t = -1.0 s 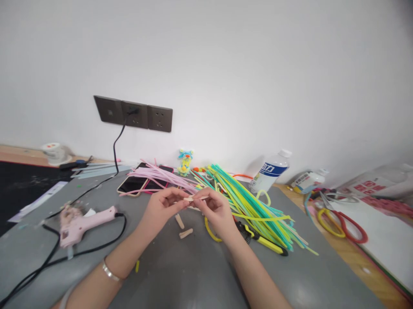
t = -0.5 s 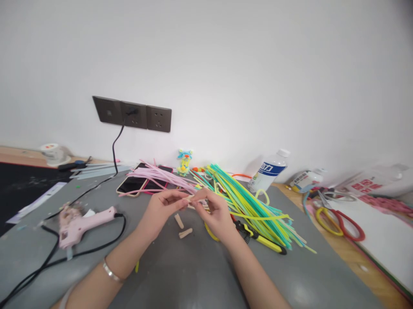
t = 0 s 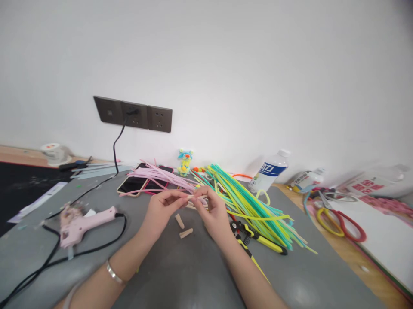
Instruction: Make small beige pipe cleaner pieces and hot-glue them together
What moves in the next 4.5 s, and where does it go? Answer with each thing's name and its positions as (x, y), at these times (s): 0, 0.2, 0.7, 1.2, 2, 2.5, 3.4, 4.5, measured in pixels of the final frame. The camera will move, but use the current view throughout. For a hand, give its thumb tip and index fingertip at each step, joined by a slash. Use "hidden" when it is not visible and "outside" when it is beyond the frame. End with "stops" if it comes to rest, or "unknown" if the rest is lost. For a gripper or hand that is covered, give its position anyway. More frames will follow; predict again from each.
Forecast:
folded beige pipe cleaner piece: (193, 197) (194, 197) (193, 197) (190, 203) (186, 201) (187, 201) (191, 210) (188, 201)
left hand: (188, 198)/(188, 197) (188, 199)/(188, 198) (189, 196)/(187, 195) (189, 198)/(189, 198) (186, 194)/(185, 193) (188, 197)/(188, 198) (193, 214)/(191, 220) (188, 200)/(188, 198)
right hand: (193, 196)/(195, 200) (192, 196)/(195, 199) (195, 195)/(203, 197) (191, 205)/(184, 204) (193, 206)/(184, 208) (192, 203)/(190, 207) (188, 216)/(186, 209) (191, 197)/(189, 201)

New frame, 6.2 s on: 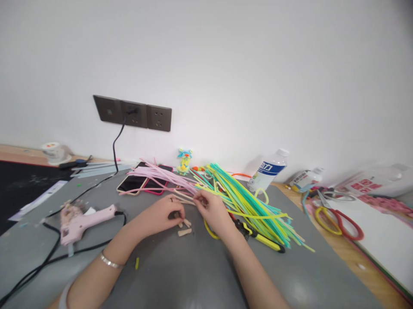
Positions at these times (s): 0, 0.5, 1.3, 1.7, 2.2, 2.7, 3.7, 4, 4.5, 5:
folded beige pipe cleaner piece: (180, 223) (180, 223) (180, 223) (179, 221) (178, 205) (183, 198) (187, 196) (185, 198) (177, 220) (177, 220)
beige pipe cleaner: (186, 197) (189, 193) (200, 193) (211, 187) (212, 191) (206, 196) (209, 193) (210, 192) (204, 196) (204, 199)
left hand: (181, 218)/(184, 221) (177, 194)/(177, 197) (185, 194)/(183, 192) (178, 215)/(183, 214) (175, 205)/(174, 209) (181, 198)/(179, 195) (181, 200)/(182, 207) (175, 204)/(178, 207) (181, 200)/(183, 207) (186, 202)/(180, 211)
right hand: (196, 201)/(193, 203) (194, 194)/(194, 194) (194, 192)/(193, 192) (204, 185)/(201, 191) (198, 188)/(200, 193) (190, 197)/(191, 199) (191, 195)/(193, 196) (194, 193)/(194, 196) (188, 200)/(188, 203) (189, 200)/(189, 206)

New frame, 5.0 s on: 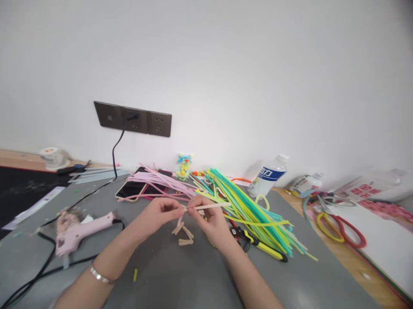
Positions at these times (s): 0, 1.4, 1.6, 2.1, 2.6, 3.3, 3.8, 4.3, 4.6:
beige pipe cleaner: (205, 207) (193, 225) (207, 211) (202, 201) (192, 211) (193, 205) (195, 213) (194, 209) (194, 207)
left hand: (187, 210)/(180, 219) (184, 200)/(183, 206) (186, 199)/(185, 208) (196, 214)/(188, 225) (198, 225)/(191, 232) (194, 216)/(181, 224) (189, 207)/(183, 214) (185, 202)/(182, 211) (182, 204)/(181, 212)
right hand: (189, 208)/(189, 214) (185, 212)/(182, 210) (192, 205)/(188, 206) (193, 205)/(193, 210) (188, 210)/(190, 215) (188, 207)/(190, 211) (187, 210)/(183, 213) (188, 208)/(182, 205) (187, 206)/(189, 211)

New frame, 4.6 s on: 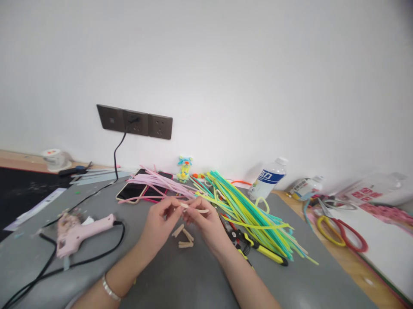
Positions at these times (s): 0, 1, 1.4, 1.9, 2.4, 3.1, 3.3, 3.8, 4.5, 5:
left hand: (182, 206)/(181, 214) (185, 203)/(184, 210) (187, 203)/(188, 206) (188, 207)/(186, 210) (183, 212)/(188, 215) stops
right hand: (187, 208)/(190, 213) (191, 205)/(193, 209) (192, 205)/(197, 209) (191, 206)/(198, 211) (186, 210)/(190, 214) (191, 208)/(197, 212) (191, 208)/(196, 212) (190, 212)/(197, 215) (188, 212)/(194, 213) (190, 211)/(194, 212)

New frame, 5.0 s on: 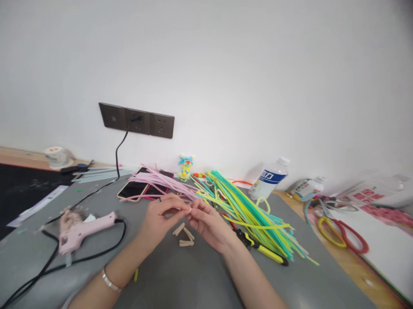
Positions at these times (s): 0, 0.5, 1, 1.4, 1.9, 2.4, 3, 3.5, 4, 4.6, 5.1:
beige pipe cleaner: (191, 208) (193, 207) (191, 206) (187, 208) (189, 208) (190, 211) (181, 216) (177, 224) (177, 224) (177, 224) (174, 216)
beige pipe cleaner: hidden hidden hidden hidden hidden hidden (182, 207) (182, 207) (196, 191) (203, 201) (209, 198)
left hand: (187, 209)/(189, 212) (189, 209)/(190, 209) (189, 209)/(191, 209) (189, 210)/(187, 214) (188, 209)/(187, 214) (186, 211)/(189, 215) (176, 218)/(179, 220) (175, 207)/(175, 202) (179, 201)/(181, 205) (184, 213)/(182, 220) (173, 218)/(178, 218)
right hand: (191, 210)/(195, 211) (190, 208)/(194, 205) (190, 207)/(194, 206) (188, 207)/(193, 207) (190, 205)/(195, 203) (193, 210)/(194, 210) (194, 209)/(191, 212) (195, 211)/(191, 213) (203, 198)/(205, 188) (196, 199)/(197, 204) (203, 194)/(203, 199)

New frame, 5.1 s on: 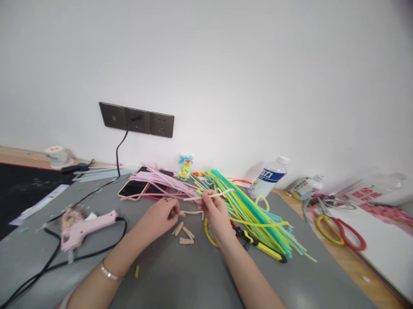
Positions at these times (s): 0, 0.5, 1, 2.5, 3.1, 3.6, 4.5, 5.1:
beige pipe cleaner: (174, 215) (186, 200) (189, 206) (189, 218) (192, 220) (193, 225) (191, 208) (183, 203)
beige pipe cleaner: (208, 197) (205, 196) (205, 198) (201, 202) (200, 203) (199, 211) (202, 199) (210, 198)
left hand: (174, 216)/(178, 217) (187, 201)/(184, 199) (188, 207)/(188, 209) (188, 215)/(189, 220) (189, 217)/(191, 222) (190, 222)/(193, 225) (188, 207)/(187, 207) (185, 205)/(184, 204)
right hand: (203, 192)/(203, 197) (190, 202)/(192, 201) (189, 204)/(194, 208) (190, 219)/(195, 218) (193, 221)/(196, 221) (193, 227)/(196, 230) (193, 208)/(199, 213) (212, 189)/(205, 200)

